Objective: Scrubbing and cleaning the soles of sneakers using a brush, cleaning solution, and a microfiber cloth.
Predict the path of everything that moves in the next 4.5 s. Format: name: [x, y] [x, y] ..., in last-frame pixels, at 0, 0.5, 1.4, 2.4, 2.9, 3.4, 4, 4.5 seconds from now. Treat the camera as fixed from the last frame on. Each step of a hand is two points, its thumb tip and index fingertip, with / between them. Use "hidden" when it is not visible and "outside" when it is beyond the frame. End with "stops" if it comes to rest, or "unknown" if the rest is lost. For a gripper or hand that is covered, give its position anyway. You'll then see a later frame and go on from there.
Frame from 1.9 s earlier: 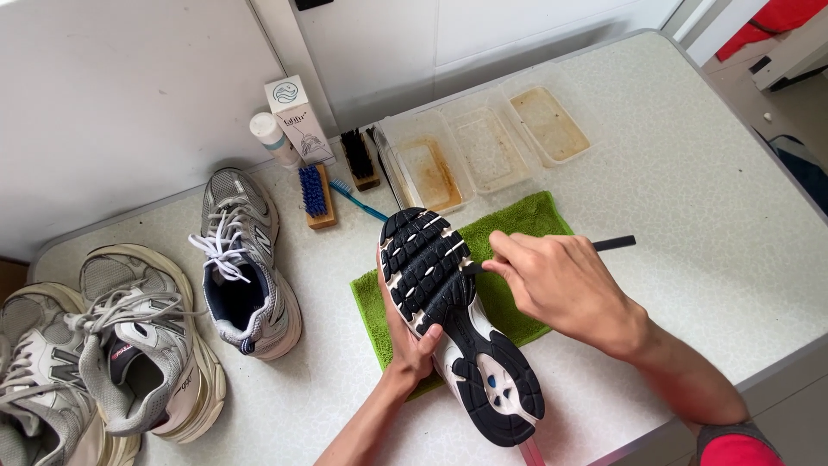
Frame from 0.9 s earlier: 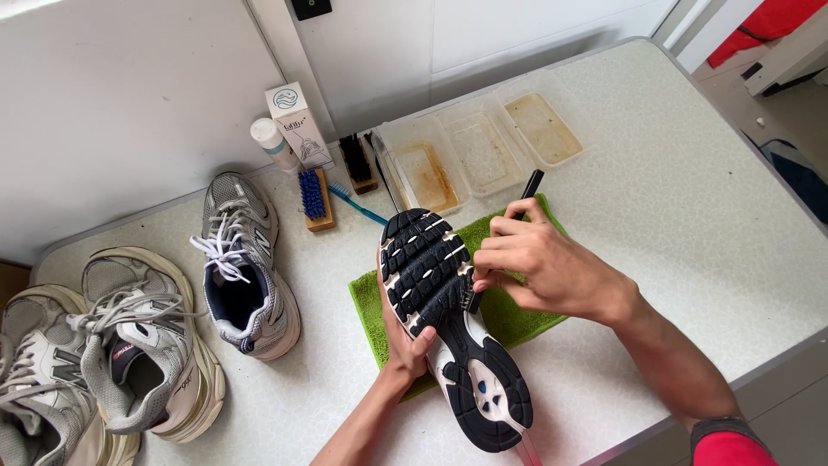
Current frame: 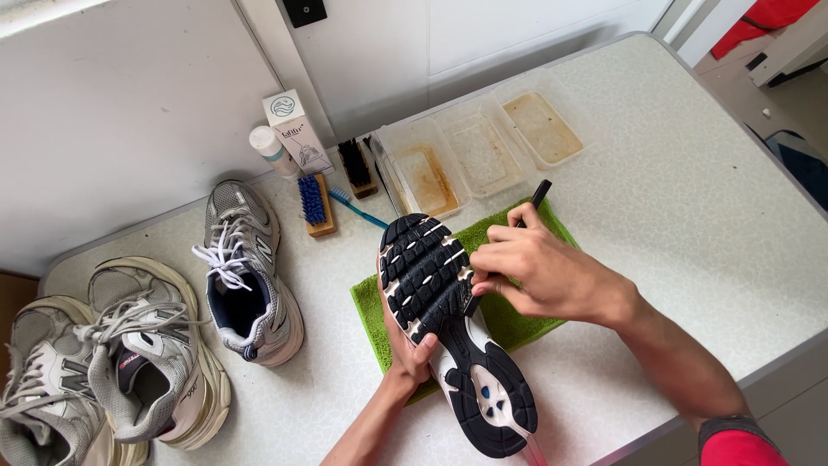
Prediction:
black toothbrush: [508, 243] [515, 237] [517, 236] [511, 245] [515, 246] [515, 247] [527, 236] [511, 240]
right hand: [473, 287]/[488, 289] [482, 270]/[492, 276] [480, 269]/[496, 273] [481, 278]/[500, 280] [483, 282]/[498, 282] [482, 276]/[504, 277] [482, 261]/[497, 260] [473, 280]/[500, 273]

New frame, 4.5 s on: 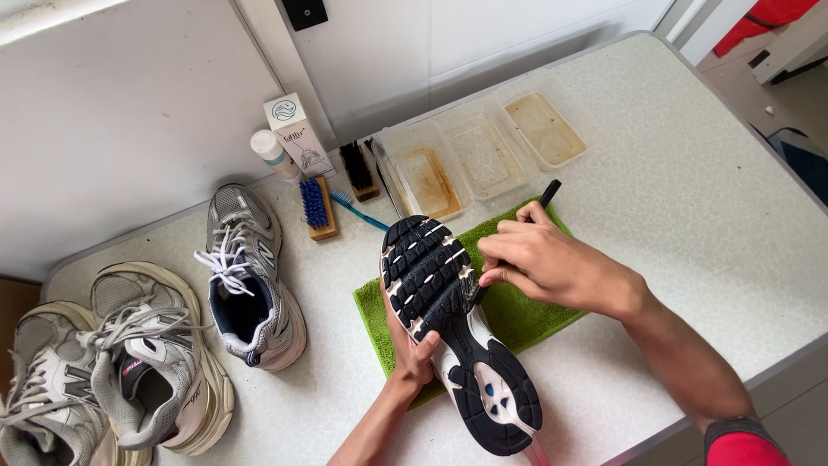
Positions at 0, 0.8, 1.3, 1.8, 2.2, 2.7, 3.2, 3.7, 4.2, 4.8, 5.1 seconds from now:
black toothbrush: [515, 242] [519, 242] [517, 238] [513, 253] [529, 236] [524, 240] [519, 247] [494, 183] [509, 186] [520, 239] [521, 242]
right hand: [477, 282]/[504, 275] [477, 280]/[497, 281] [482, 278]/[505, 272] [482, 290]/[498, 287] [484, 266]/[506, 266] [483, 268]/[500, 272] [481, 279]/[496, 280] [461, 189]/[462, 190] [470, 204]/[469, 202] [487, 274]/[498, 274] [482, 275]/[499, 280]

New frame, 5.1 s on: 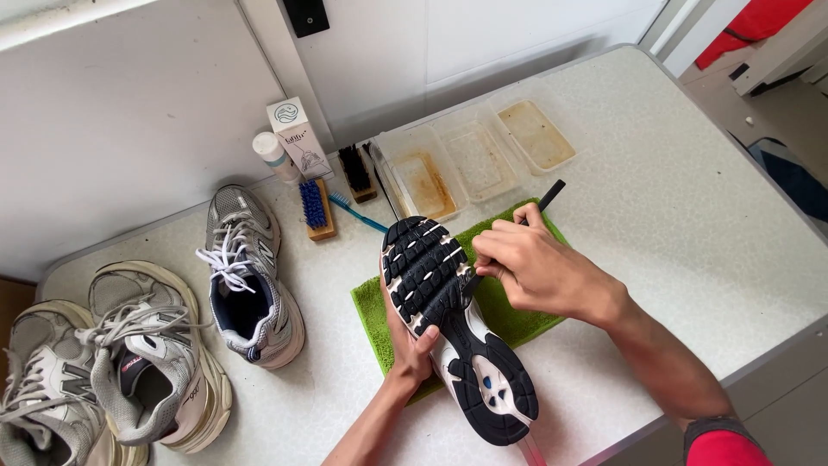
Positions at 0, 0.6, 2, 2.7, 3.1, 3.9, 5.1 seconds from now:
right hand: [477, 269]/[493, 274] [478, 270]/[495, 274] [493, 263]/[497, 273] [497, 267]/[490, 278] [501, 266]/[486, 277] [477, 276]/[492, 282] [482, 259]/[493, 262]

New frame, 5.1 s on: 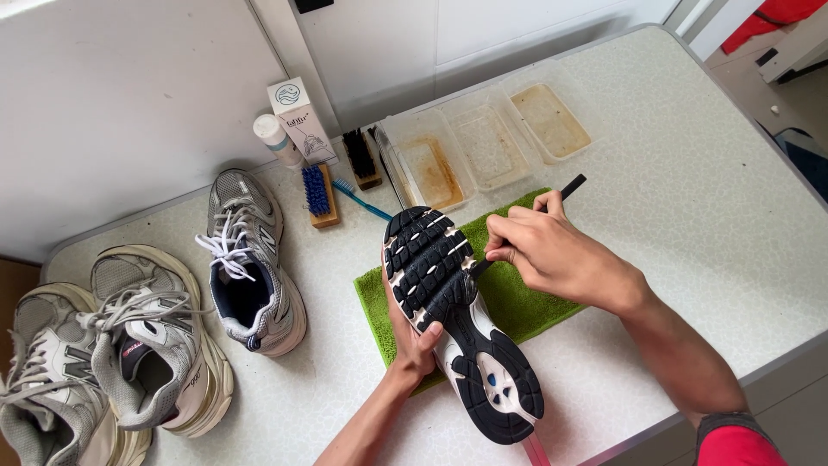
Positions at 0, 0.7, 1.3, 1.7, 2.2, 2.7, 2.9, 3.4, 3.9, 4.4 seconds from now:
black toothbrush: [525, 227] [536, 239] [539, 244] [527, 245] [520, 240] [521, 239] [524, 240] [531, 237] stops
right hand: [490, 255]/[502, 258] [491, 256]/[499, 263] [491, 266]/[501, 274] [490, 277]/[501, 283] [480, 280]/[494, 283] [482, 276]/[496, 278] [486, 274]/[501, 274] [488, 268]/[499, 272] [482, 270]/[497, 276] [483, 263]/[495, 270]

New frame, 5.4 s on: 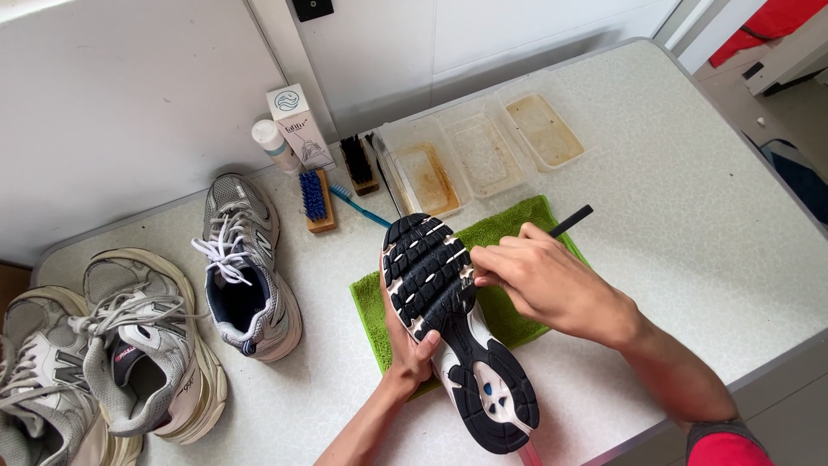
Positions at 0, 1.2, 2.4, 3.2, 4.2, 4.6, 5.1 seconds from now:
black toothbrush: [528, 249] [514, 243] [511, 238] [521, 236] [526, 248] [526, 251] [525, 229]
right hand: [481, 277]/[490, 286] [471, 280]/[482, 286] [465, 270]/[483, 273] [471, 261]/[484, 267] [481, 279]/[493, 283] [483, 285]/[495, 289] [482, 271]/[498, 266]

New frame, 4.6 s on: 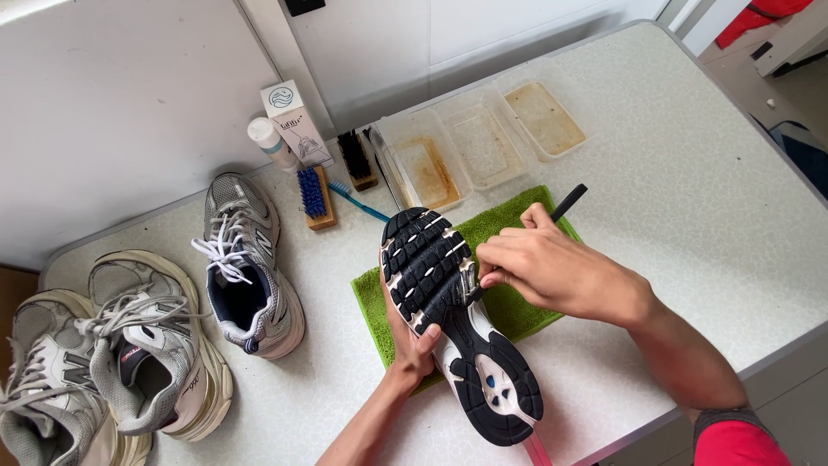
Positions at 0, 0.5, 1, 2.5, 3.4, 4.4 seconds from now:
black toothbrush: [525, 243] [524, 220] [518, 221] [522, 234] [524, 246] [529, 235]
right hand: [483, 279]/[494, 283] [481, 264]/[497, 259] [481, 273]/[498, 264] [489, 275]/[501, 277] [486, 281]/[495, 281] [489, 269]/[494, 273]

